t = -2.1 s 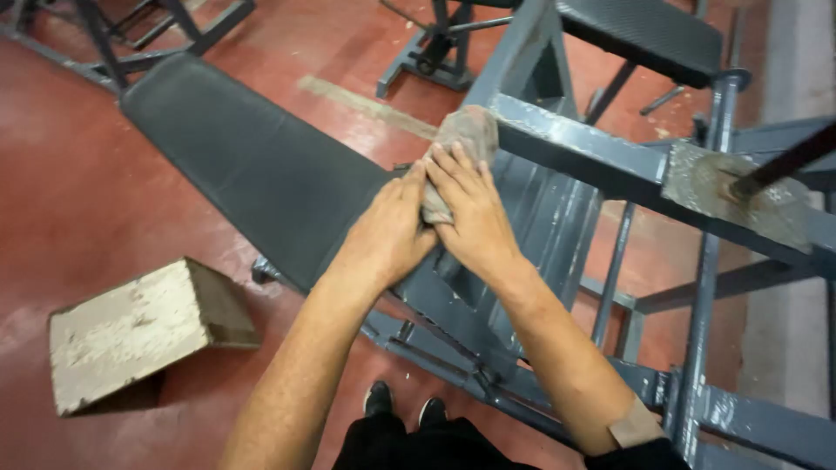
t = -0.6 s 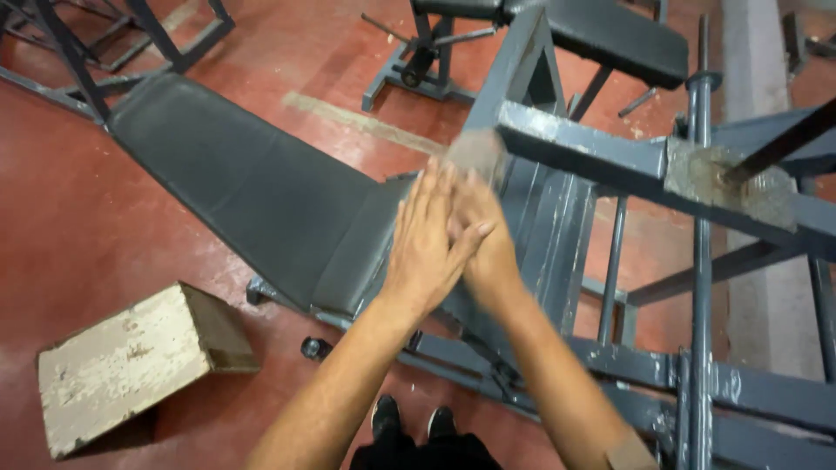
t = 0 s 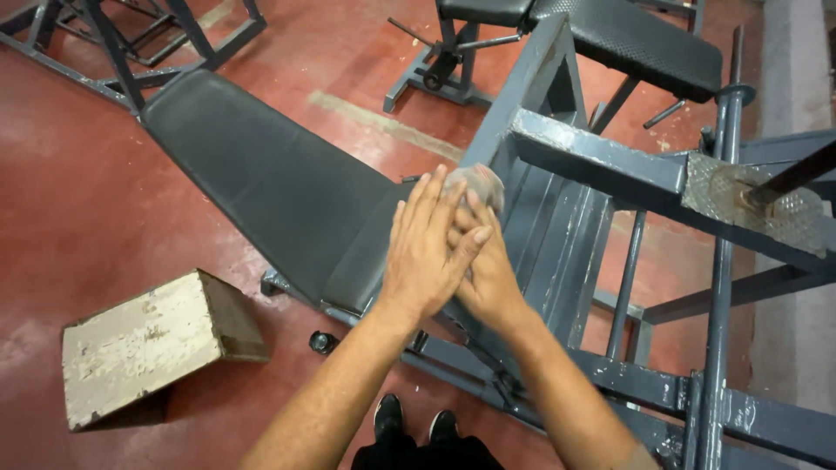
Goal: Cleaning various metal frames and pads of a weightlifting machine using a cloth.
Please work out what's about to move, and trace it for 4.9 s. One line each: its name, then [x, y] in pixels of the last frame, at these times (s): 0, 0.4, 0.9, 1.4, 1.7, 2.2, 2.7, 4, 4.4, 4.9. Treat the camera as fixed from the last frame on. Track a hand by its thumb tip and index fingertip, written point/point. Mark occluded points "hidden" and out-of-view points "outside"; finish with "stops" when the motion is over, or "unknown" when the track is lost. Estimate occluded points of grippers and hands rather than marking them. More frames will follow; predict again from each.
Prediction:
grey cleaning cloth: [475, 191] [470, 223] [466, 244] [477, 260] [471, 275] [459, 288] [475, 281] [525, 227] [525, 247] [548, 218]
left hand: [485, 234]/[456, 180] [450, 227]/[443, 189] [427, 193]/[455, 188] [495, 205]/[495, 191] [506, 220]/[503, 196] [513, 243]/[509, 218] [515, 240]/[509, 221] [516, 227]/[513, 211] [512, 228]/[512, 212] [518, 235]/[514, 221]
right hand: [441, 254]/[436, 224] [425, 298]/[429, 254] [432, 309]/[434, 269] [439, 311]/[425, 294] [454, 313]/[450, 295] [464, 291]/[475, 256] [458, 300]/[464, 265] [501, 244]/[512, 225] [512, 263]/[513, 247] [543, 225]/[556, 206]

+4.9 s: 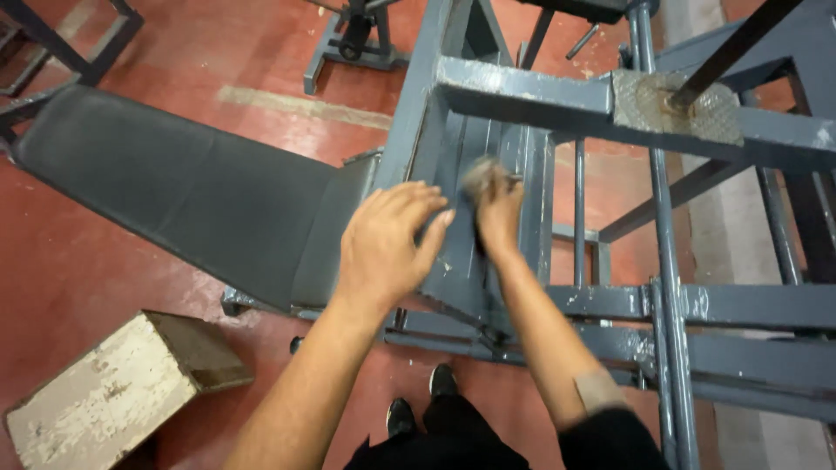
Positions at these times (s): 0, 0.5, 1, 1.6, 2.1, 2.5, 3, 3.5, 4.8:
grey cleaning cloth: [485, 180] [471, 157] [477, 158] [492, 188] [489, 190] [492, 194] [490, 199] [521, 226] [482, 261]
left hand: [447, 217]/[440, 203] [461, 258]/[464, 212] [501, 253]/[493, 191] [503, 204]/[525, 149] [515, 187]/[524, 157] [515, 205]/[532, 156] [521, 230]/[510, 163] [534, 213]/[529, 157] [515, 224]/[518, 195]
right hand: [482, 189]/[489, 167] [467, 170]/[469, 143] [460, 176]/[460, 152] [450, 179]/[459, 158] [446, 179]/[457, 160] [441, 183]/[461, 158] [448, 186]/[466, 155] [508, 198]/[529, 180] [469, 291]/[477, 264]

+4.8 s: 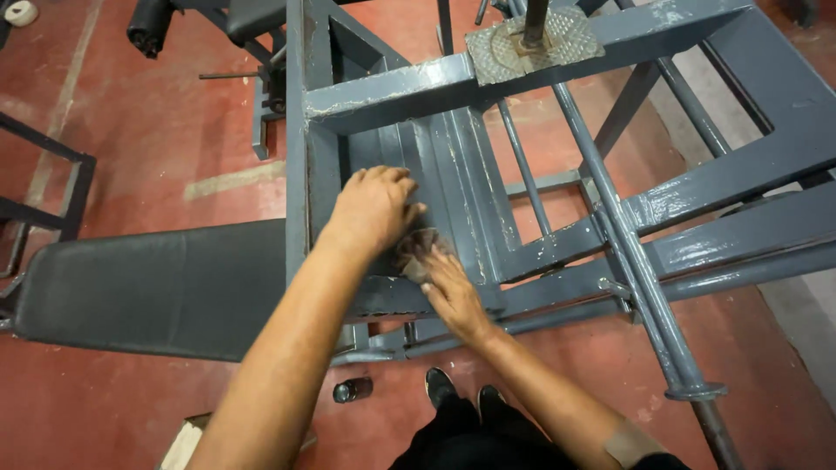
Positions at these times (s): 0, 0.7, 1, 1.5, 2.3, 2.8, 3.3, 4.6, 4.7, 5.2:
grey cleaning cloth: [423, 253] [458, 268] [441, 287] [453, 287] [447, 223] [432, 200] [424, 163] [448, 220] [444, 201] [450, 230]
left hand: [420, 210]/[411, 185] [450, 238]/[414, 205] [447, 234]/[415, 208] [448, 234]/[422, 211] [454, 248]/[417, 205] [455, 293]/[423, 212] [446, 282]/[425, 212] [457, 280]/[446, 219] [452, 272]/[446, 215] [449, 261]/[447, 221]
right hand: [426, 284]/[422, 258] [464, 288]/[461, 273] [427, 312]/[426, 279] [429, 301]/[427, 274] [445, 238]/[437, 230] [423, 222]/[420, 197] [424, 179]/[417, 161] [428, 203]/[427, 190] [436, 209]/[426, 197] [450, 238]/[447, 232]

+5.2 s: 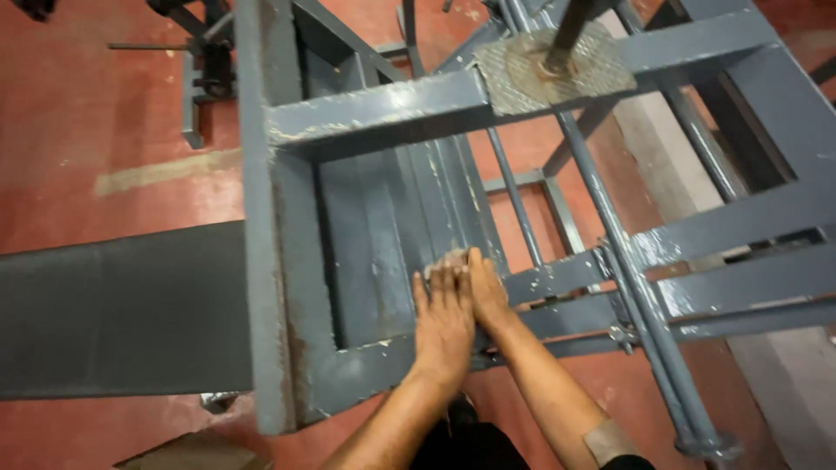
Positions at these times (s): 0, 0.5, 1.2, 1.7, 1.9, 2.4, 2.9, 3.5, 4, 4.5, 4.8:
grey cleaning cloth: [453, 264] [482, 246] [447, 225] [476, 323] [481, 321] [492, 306] [497, 302] [502, 276] [504, 275] [448, 259] [460, 248]
left hand: [462, 310]/[462, 267] [466, 333]/[461, 267] [457, 309]/[461, 264] [466, 315]/[474, 275] [461, 325]/[475, 285] [465, 361]/[469, 290] [460, 335]/[468, 284] [487, 351]/[490, 293] [482, 322]/[496, 253] [452, 253]/[474, 200] [439, 248]/[462, 186]
right hand: [453, 272]/[449, 264] [475, 270]/[471, 253] [430, 250]/[448, 205] [474, 307]/[474, 294] [482, 321]/[485, 305] [492, 319]/[495, 300] [492, 313]/[495, 297] [496, 312]/[502, 288] [465, 267]/[477, 246] [435, 238]/[434, 233] [449, 255]/[469, 224]

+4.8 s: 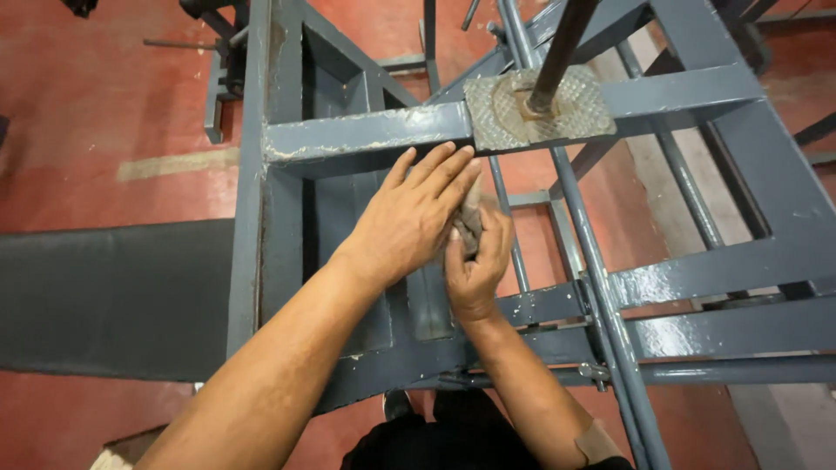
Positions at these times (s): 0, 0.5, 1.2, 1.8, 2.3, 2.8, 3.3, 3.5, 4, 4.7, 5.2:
grey cleaning cloth: [468, 222] [462, 89] [389, 112] [321, 130] [317, 132] [280, 152] [267, 148] [309, 150] [319, 138] [248, 103] [239, 81]
left hand: [450, 218]/[475, 161] [407, 200]/[373, 118] [358, 153]/[317, 64] [392, 166]/[356, 110] [361, 155]/[338, 98] [331, 163]/[295, 115] [301, 168]/[276, 118] [362, 170]/[343, 124] [354, 181]/[350, 129] [286, 136]/[267, 93] [293, 105]/[285, 93]
right hand: [458, 228]/[478, 201] [410, 115]/[419, 67] [330, 128]/[324, 101] [388, 117]/[383, 102] [392, 109]/[381, 93] [397, 125]/[384, 106] [392, 120]/[383, 90] [388, 119]/[376, 92] [387, 121]/[376, 89] [362, 125]/[352, 99] [289, 132]/[287, 112]

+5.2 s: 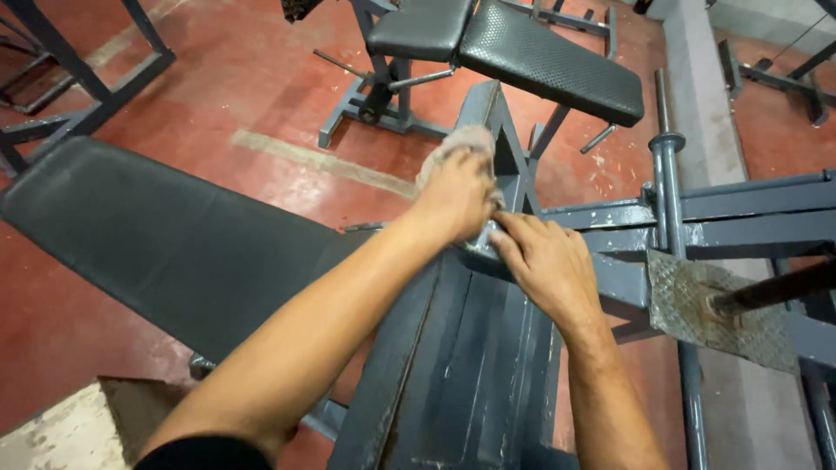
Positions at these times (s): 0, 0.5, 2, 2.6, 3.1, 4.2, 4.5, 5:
grey cleaning cloth: [460, 159] [463, 129] [466, 159] [438, 260] [398, 254] [387, 298] [377, 350] [396, 296]
left hand: [492, 201]/[490, 186] [494, 162]/[490, 152] [478, 185]/[473, 153] [448, 289]/[448, 244] [409, 258]/[415, 230] [348, 319]/[338, 263] [303, 348]/[338, 291] [377, 336]/[380, 287]
right hand: [496, 238]/[499, 216] [483, 239]/[494, 213] [494, 227]/[500, 217] [493, 221]/[503, 217] [494, 215]/[504, 212] [375, 342]/[371, 306] [379, 382]/[371, 354] [415, 311]/[406, 303]

